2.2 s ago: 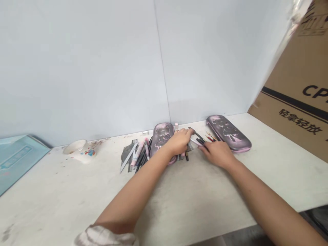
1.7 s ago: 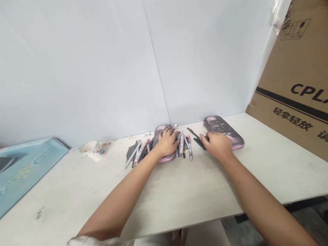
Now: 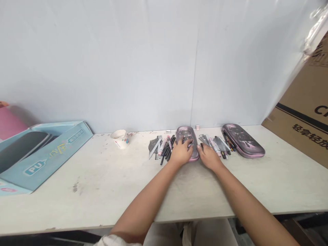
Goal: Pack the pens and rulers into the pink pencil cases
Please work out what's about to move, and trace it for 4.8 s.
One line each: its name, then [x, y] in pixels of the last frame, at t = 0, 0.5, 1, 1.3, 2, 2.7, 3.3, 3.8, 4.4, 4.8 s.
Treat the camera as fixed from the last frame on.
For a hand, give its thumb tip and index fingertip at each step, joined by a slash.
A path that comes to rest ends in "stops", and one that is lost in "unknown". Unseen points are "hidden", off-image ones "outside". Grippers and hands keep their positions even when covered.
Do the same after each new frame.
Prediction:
pink hard-shell pencil case: [187, 141] [190, 129] [172, 133] [166, 133] [169, 135] [170, 136] [175, 126] [175, 128] [188, 138] [190, 148]
bunch of pens and rulers: [215, 145] [221, 147] stops
right hand: [198, 146]/[199, 145] [203, 145]/[206, 133] [193, 150]/[198, 143] [185, 143]/[188, 141] [190, 145]/[190, 145] [196, 142]/[195, 141] [201, 138]/[199, 139] [202, 139]/[201, 139] [211, 132]/[207, 135] [198, 150]/[199, 146]

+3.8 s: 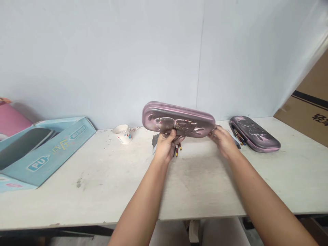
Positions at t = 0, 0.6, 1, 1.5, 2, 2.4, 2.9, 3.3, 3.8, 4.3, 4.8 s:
pink hard-shell pencil case: [178, 120] [193, 130] [195, 141] [192, 137] [195, 137] [203, 135] [211, 137] stops
thick pale pink marker: [167, 141] [167, 141] [167, 141] [167, 141] [167, 141] [167, 141] [167, 141] [168, 141] [165, 147] [160, 149] [143, 149]
bunch of pens and rulers: [230, 140] [230, 140] [230, 140] [230, 140] [231, 137] [232, 131] [239, 135] [244, 140] stops
left hand: [177, 129]/[176, 128] [184, 131]/[184, 132] [199, 138]/[185, 132] [189, 133]/[178, 129] unknown
right hand: [208, 131]/[207, 132] [218, 123]/[213, 127] [204, 144]/[205, 139] [208, 143]/[203, 135] [215, 142]/[215, 142] [224, 140]/[225, 141] [228, 139]/[229, 140] [187, 138]/[187, 137] [162, 136]/[160, 142] [160, 142]/[157, 141] [152, 158]/[153, 152]

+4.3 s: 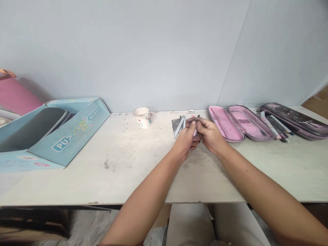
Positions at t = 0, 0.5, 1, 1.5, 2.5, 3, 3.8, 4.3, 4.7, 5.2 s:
thick pale pink marker: [195, 130] [169, 131] [177, 132] [182, 126] [201, 130] [160, 116] [211, 126] [208, 129] [205, 129] [181, 128]
left hand: [196, 121]/[197, 132] [161, 114]/[168, 120] [172, 119]/[176, 122] [185, 119]/[186, 119] [202, 135]/[201, 130] [163, 111]/[162, 110] [211, 133]/[211, 131] [207, 135]/[206, 137] [207, 133]/[205, 129] [174, 116]/[185, 123]
right hand: [194, 123]/[188, 122] [179, 140]/[178, 135] [201, 141]/[200, 142] [208, 128]/[206, 125] [211, 127]/[208, 125] [179, 141]/[176, 136] [218, 124]/[218, 123] [213, 127]/[214, 127] [214, 129]/[207, 128] [208, 136]/[195, 139]

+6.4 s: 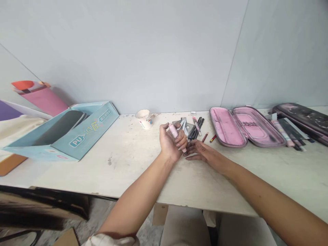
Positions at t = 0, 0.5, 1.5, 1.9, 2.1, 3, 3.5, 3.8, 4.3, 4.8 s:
thick pale pink marker: [175, 134] [181, 130] [242, 126] [262, 124] stops
black pen: [193, 131] [193, 131] [193, 131] [193, 131] [193, 131] [190, 128] [217, 121] [263, 118] [261, 125] [260, 132]
slim pink and silver pen: [197, 126] [197, 126] [197, 126] [197, 126] [197, 126] [197, 126] [197, 126] [197, 126] [194, 120] [190, 114]
left hand: [170, 123]/[179, 128] [174, 118]/[185, 122] [252, 131]/[251, 125] [191, 130]/[194, 129] [185, 131]/[187, 129] [192, 136]/[187, 133] [217, 124]/[223, 137] [259, 133]/[251, 128] [197, 117]/[192, 115] [189, 116]/[188, 117]
right hand: [196, 143]/[188, 151] [202, 137]/[194, 146] [265, 127]/[268, 125] [236, 130]/[235, 129] [219, 130]/[219, 129] [188, 124]/[192, 126] [216, 121]/[215, 128] [258, 121]/[260, 121] [256, 126]/[258, 125] [228, 119]/[225, 119]

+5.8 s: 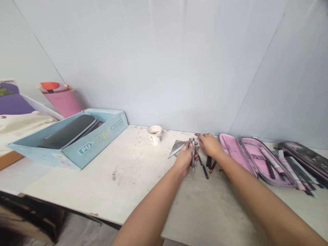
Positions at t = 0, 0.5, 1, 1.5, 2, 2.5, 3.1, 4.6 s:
slim pink and silver pen: [193, 154] [211, 154] [224, 154] [227, 153] [206, 156] [230, 152] [225, 158] [224, 159]
left hand: [194, 142]/[196, 144] [203, 145]/[198, 144] [211, 150]/[204, 149] [209, 149]/[203, 149] [202, 145]/[195, 147] [208, 151]/[210, 146] [217, 161]/[223, 158] [209, 161]/[215, 160]
right hand: [202, 141]/[197, 137] [216, 159]/[217, 172] [230, 154]/[226, 153] [232, 155]/[231, 153] [208, 161]/[210, 158] [226, 153]/[225, 148] [226, 155]/[224, 148] [233, 154]/[234, 163]

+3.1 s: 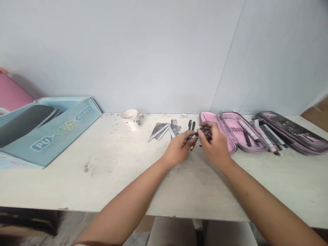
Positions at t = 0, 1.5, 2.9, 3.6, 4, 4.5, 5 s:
left hand: [193, 139]/[199, 136] [186, 141]/[192, 139] [188, 138]/[191, 135] [188, 138]/[190, 132] [190, 131]/[193, 128] [200, 145]/[196, 146] [200, 145]/[196, 149]
right hand: [200, 132]/[199, 126] [208, 131]/[209, 139] [205, 134]/[205, 136] [205, 133]/[210, 143] [200, 135]/[202, 144] [220, 124]/[225, 119] [217, 124]/[213, 122]

